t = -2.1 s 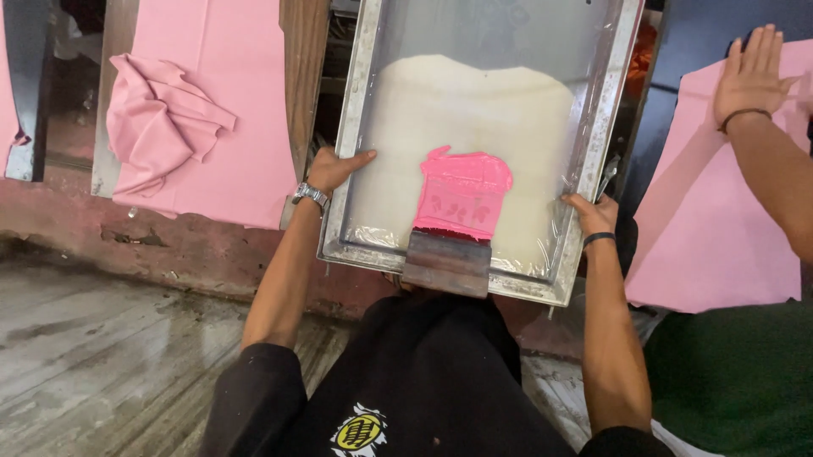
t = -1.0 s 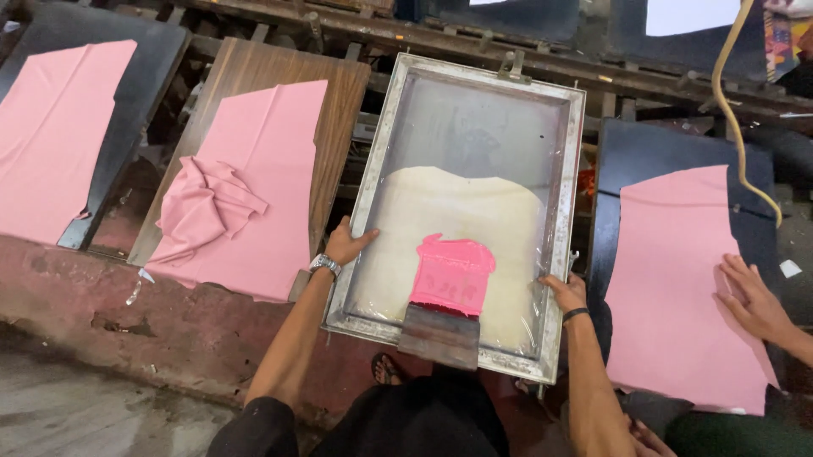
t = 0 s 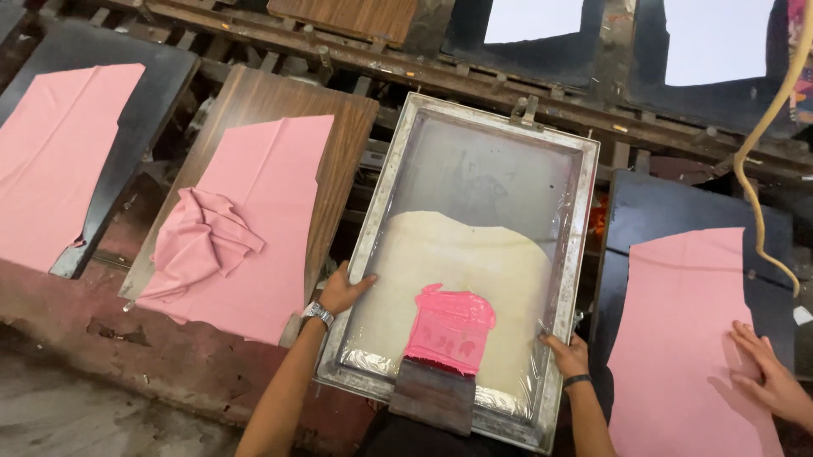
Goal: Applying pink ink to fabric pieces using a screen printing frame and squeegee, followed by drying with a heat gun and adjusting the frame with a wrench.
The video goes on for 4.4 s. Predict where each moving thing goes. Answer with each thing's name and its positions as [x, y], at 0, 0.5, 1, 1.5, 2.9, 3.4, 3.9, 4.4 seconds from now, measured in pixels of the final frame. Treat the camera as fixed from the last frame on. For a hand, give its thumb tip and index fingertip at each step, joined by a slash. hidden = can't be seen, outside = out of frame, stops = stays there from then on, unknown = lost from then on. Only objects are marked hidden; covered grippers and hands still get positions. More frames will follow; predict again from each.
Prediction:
small metal wrench: [577, 321] [558, 203] [541, 140] [595, 298] hidden [557, 137] stops
left hand: [375, 276]/[344, 259] [369, 276]/[351, 273] [371, 279]/[334, 263] [375, 283]/[339, 289] [377, 279]/[337, 286] [371, 273]/[334, 257] [371, 276]/[333, 268] [372, 284]/[334, 291]
right hand: [543, 335]/[546, 327] [561, 211]/[557, 216] [539, 142]/[533, 147] [572, 282]/[576, 299] [540, 318]/[555, 322] [547, 142]/[560, 134] [548, 143]/[549, 141] [555, 139]/[559, 142]

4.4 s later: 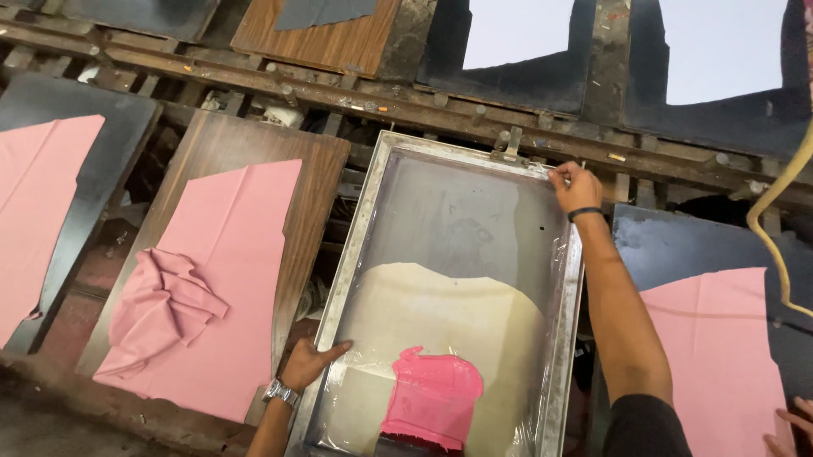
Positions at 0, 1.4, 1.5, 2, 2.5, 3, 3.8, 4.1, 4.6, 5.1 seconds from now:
small metal wrench: [549, 170] [495, 163] [506, 167] [537, 165] [533, 173] [534, 162] [540, 171] [522, 168] [517, 157] [501, 163]
right hand: [550, 173]/[555, 175] [509, 167]/[497, 162] [505, 168]/[499, 171] [541, 166]/[548, 170] [534, 180]/[539, 177] [535, 169]/[533, 183] [542, 173]/[548, 180] [522, 176]/[515, 180] [520, 158]/[527, 167] [501, 163]/[502, 172]

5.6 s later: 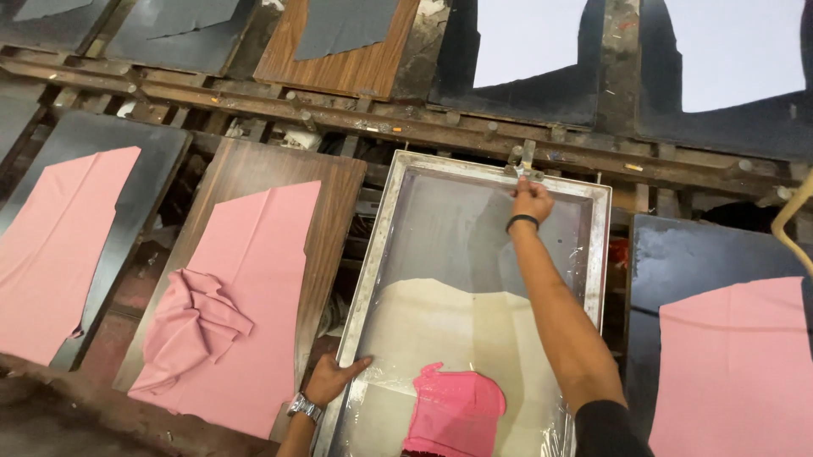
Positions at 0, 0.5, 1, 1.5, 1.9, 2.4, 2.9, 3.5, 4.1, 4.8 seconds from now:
small metal wrench: [522, 178] [519, 176] [517, 176] [503, 181] [520, 183] [509, 178] [514, 180] [518, 176] [510, 177] [508, 174]
right hand: [520, 177]/[519, 188] [519, 175]/[531, 183] [517, 179]/[528, 188] [505, 177]/[500, 187] [523, 179]/[526, 192] [510, 176]/[503, 182] [511, 179]/[506, 189] [517, 175]/[528, 185] [511, 179]/[507, 189] [507, 176]/[503, 183]

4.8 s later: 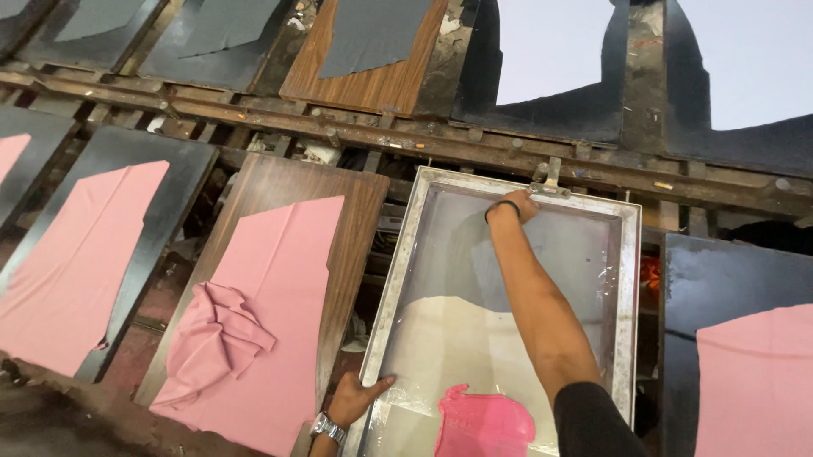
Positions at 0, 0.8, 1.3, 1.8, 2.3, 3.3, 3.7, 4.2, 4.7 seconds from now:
metal screen printing frame: [503, 325] [505, 327] [501, 325] [496, 326] [501, 337] [498, 345] stops
dark wooden squeegee: hidden hidden hidden outside outside outside outside [497, 425] outside
small metal wrench: [531, 190] [541, 192] [532, 196] [577, 181] hidden hidden hidden hidden hidden
left hand: [395, 380]/[354, 394] [397, 381]/[357, 396] [395, 379]/[356, 393] [391, 383]/[360, 397] [398, 381]/[379, 373] outside outside [478, 443]/[464, 415] outside
right hand: [530, 193]/[526, 199] [540, 190]/[548, 207] [537, 196]/[529, 203] [583, 199]/[584, 190] outside outside outside [502, 453]/[511, 433] outside

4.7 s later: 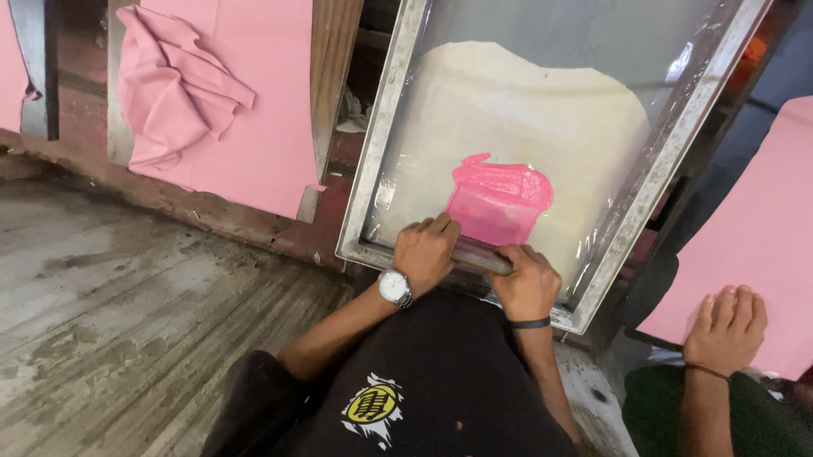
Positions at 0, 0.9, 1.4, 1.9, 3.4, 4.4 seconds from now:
metal screen printing frame: [533, 104] [533, 104] [533, 104] [533, 104] [533, 104] [486, 93]
dark wooden squeegee: [478, 255] [481, 258] [521, 213] [498, 221] [471, 279] [422, 281]
left hand: [454, 256]/[451, 237] [451, 256]/[453, 243] [477, 234]/[447, 166] [466, 219]/[468, 216] [436, 311]/[437, 283] [303, 177]/[296, 182]
right hand: [486, 265]/[500, 252] [489, 270]/[503, 254] [516, 242]/[540, 238] [507, 234]/[510, 229] [460, 309]/[479, 291] [564, 270]/[570, 269]

